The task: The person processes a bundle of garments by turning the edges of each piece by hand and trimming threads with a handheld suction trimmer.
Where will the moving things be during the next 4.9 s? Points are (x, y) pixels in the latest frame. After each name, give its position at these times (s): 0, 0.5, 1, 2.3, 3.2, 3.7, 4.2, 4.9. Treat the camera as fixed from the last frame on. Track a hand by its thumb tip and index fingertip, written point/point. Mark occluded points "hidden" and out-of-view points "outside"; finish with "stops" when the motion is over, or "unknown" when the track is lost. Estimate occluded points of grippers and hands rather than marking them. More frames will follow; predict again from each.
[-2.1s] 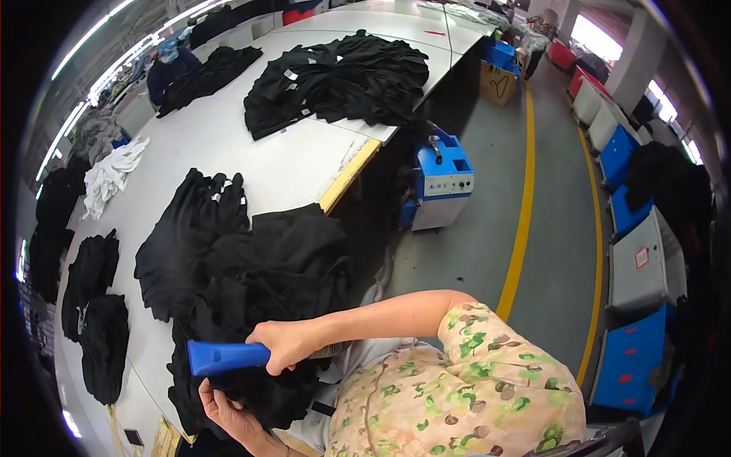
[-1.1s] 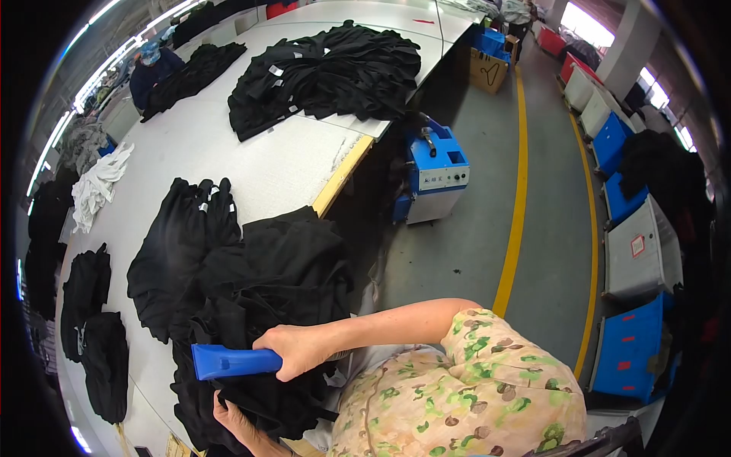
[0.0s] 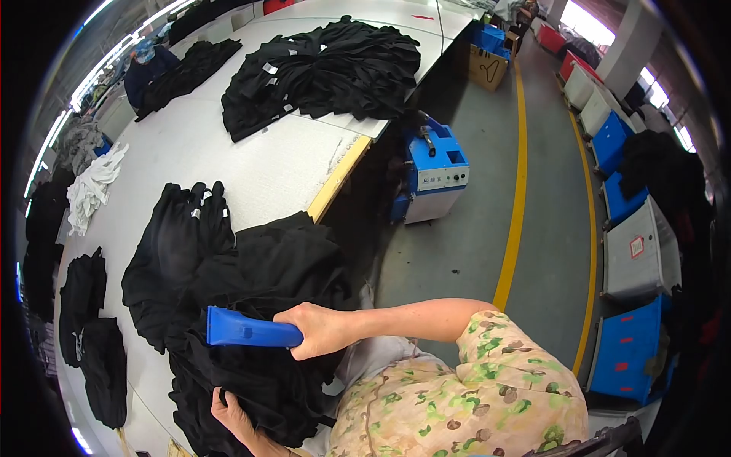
blue handheld thread trimmer: (254, 331) (258, 326) (260, 327) (267, 330) stops
bundle of black garments: (238, 306) (241, 297) stops

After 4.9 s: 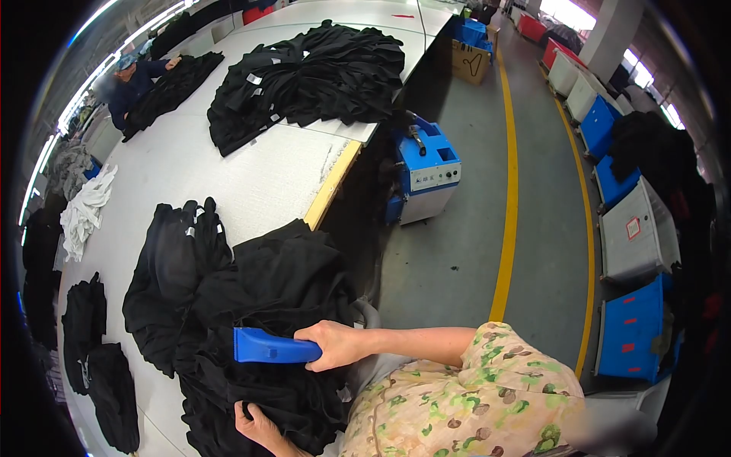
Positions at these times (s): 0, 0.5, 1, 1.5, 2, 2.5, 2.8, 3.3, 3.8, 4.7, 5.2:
bundle of black garments: (242, 311) (245, 309) (247, 310) (246, 309) (247, 305) (230, 317) (201, 389) (200, 400) (198, 388) (200, 386) (210, 378)
left hand: (248, 402)/(242, 396) (243, 401)/(235, 395) (248, 404)/(243, 397) (244, 401)/(233, 395) (245, 399)/(234, 393) (255, 398)/(248, 391) (253, 399)/(250, 402) (254, 405)/(250, 408) (255, 402)/(252, 406) (211, 415)/(214, 410) (229, 422)/(231, 416)
right hand: (313, 368)/(311, 354) (313, 366)/(310, 351) (318, 365)/(314, 351) (321, 366)/(315, 351) (326, 363)/(321, 350) (317, 365)/(304, 344) (315, 363)/(311, 352) (310, 367)/(305, 356) (312, 369)/(311, 358) (316, 363)/(305, 348) (311, 358)/(295, 338)

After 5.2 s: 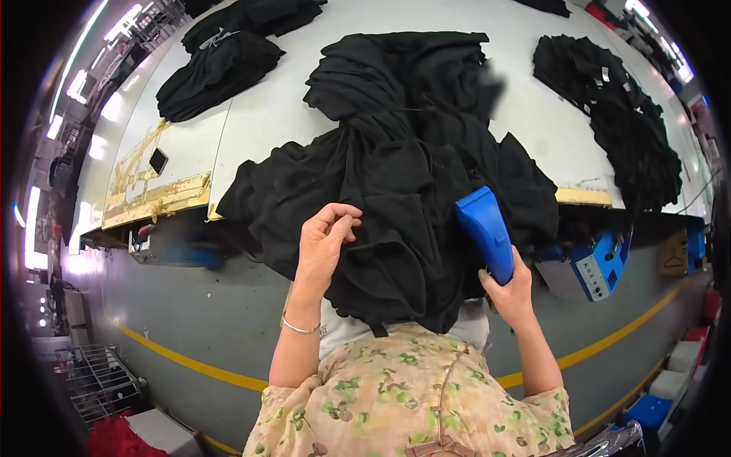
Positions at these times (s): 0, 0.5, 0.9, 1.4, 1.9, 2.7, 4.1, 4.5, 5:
blue handheld thread trimmer: (489, 234) (488, 234) (420, 253) (442, 259) (485, 259) (494, 249) (485, 256) (484, 240) (430, 251)
bundle of black garments: (400, 171) (380, 187) (372, 184) (470, 195) (486, 201) (496, 196) (472, 189) (403, 193) (367, 195)
left hand: (349, 215)/(359, 214) (367, 257)/(363, 233) (353, 252)/(350, 238) (354, 241)/(362, 224) (386, 236)/(392, 220) (394, 238)/(398, 226) (374, 236)/(371, 205) (396, 267)/(398, 218) (385, 271)/(392, 228)
right hand: (483, 273)/(493, 247) (485, 280)/(491, 257) (439, 301)/(444, 273) (458, 305)/(460, 282) (487, 307)/(488, 281) (493, 297)/(495, 275) (487, 298)/(490, 273) (480, 290)/(490, 271) (446, 291)/(458, 274)

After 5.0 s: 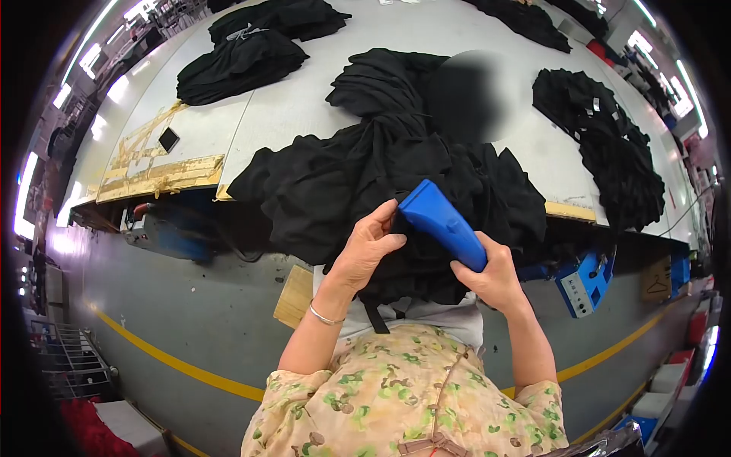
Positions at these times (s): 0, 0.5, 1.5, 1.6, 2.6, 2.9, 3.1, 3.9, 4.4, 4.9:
blue handheld thread trimmer: (444, 224) (437, 219) (451, 204) (454, 195) (482, 187) (460, 178) (453, 180) (494, 181) (460, 208) (447, 200)
bundle of black garments: (394, 171) (388, 164) (408, 155) (402, 154) (389, 152) (388, 151) (391, 148) (406, 152) (412, 158) (399, 155)
left hand: (404, 240)/(412, 203) (393, 233)/(404, 202) (394, 189)/(395, 183) (390, 189)/(392, 181) (389, 176)/(387, 190) (397, 198)/(402, 175) (398, 203)/(401, 169) (417, 191)/(401, 179) (411, 194)/(415, 194) (397, 195)/(401, 189)
right hand: (458, 259)/(467, 246) (455, 254)/(461, 238) (462, 243)/(467, 229) (462, 237)/(467, 224) (472, 235)/(479, 225) (460, 226)/(466, 215) (459, 224)/(466, 213) (487, 218)/(492, 214) (470, 245)/(474, 233) (457, 245)/(460, 233)

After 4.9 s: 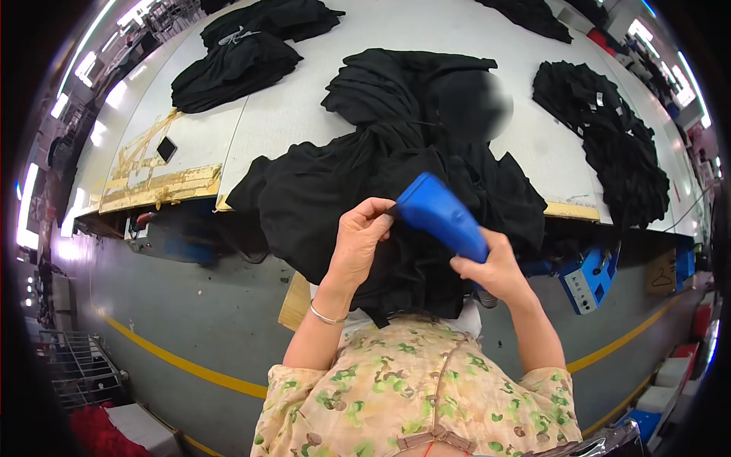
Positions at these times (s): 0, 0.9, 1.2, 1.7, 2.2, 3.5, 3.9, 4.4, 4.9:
blue handheld thread trimmer: (443, 217) (446, 202) (449, 193) (500, 181) (505, 186) (468, 187) (443, 196) (439, 197) (485, 190)
bundle of black garments: (393, 171) (393, 163) (390, 162) (403, 159) (415, 157) (389, 164) (392, 159) (392, 160) (402, 162)
left hand: (392, 213)/(396, 207) (402, 218)/(405, 185) (400, 222)/(402, 183) (333, 164)/(321, 158) (395, 172)/(395, 169) (376, 181)/(381, 192) (408, 203)/(413, 169) (384, 204)/(386, 162) (429, 189)/(411, 185)
right hand: (453, 263)/(457, 249) (458, 247)/(464, 230) (452, 243)/(457, 227) (490, 219)/(494, 215) (500, 222)/(500, 213) (467, 229)/(468, 216) (458, 235)/(464, 219) (453, 236)/(460, 221) (480, 228)/(484, 219)

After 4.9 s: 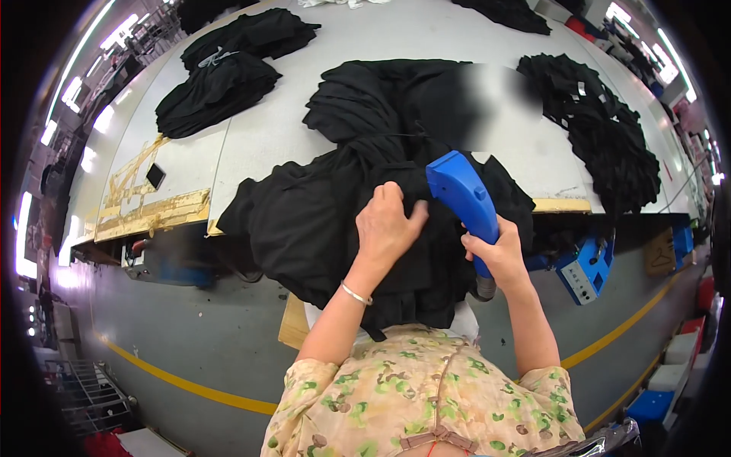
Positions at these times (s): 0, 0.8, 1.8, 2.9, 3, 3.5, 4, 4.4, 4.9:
blue handheld thread trimmer: (467, 199) (409, 216) (422, 216) (497, 163) (491, 180) (488, 201) (447, 222) (449, 207) (442, 211)
bundle of black garments: (383, 178) (363, 184) (368, 181) (377, 179) (383, 177) (405, 186) (402, 185) (389, 184) (378, 185)
left hand: (412, 203)/(394, 200) (358, 219)/(360, 209) (370, 214)/(376, 213) (365, 209)/(354, 182) (405, 211)/(400, 191) (406, 254)/(389, 261) (382, 219)/(386, 206) (378, 214)/(379, 199) (373, 214)/(371, 213)
right hand: (465, 237)/(469, 228) (425, 260)/(428, 244) (433, 260)/(439, 245) (484, 214)/(484, 192) (488, 230)/(488, 203) (492, 247)/(485, 225) (471, 273)/(461, 250) (461, 267)/(453, 246) (452, 266)/(448, 248)

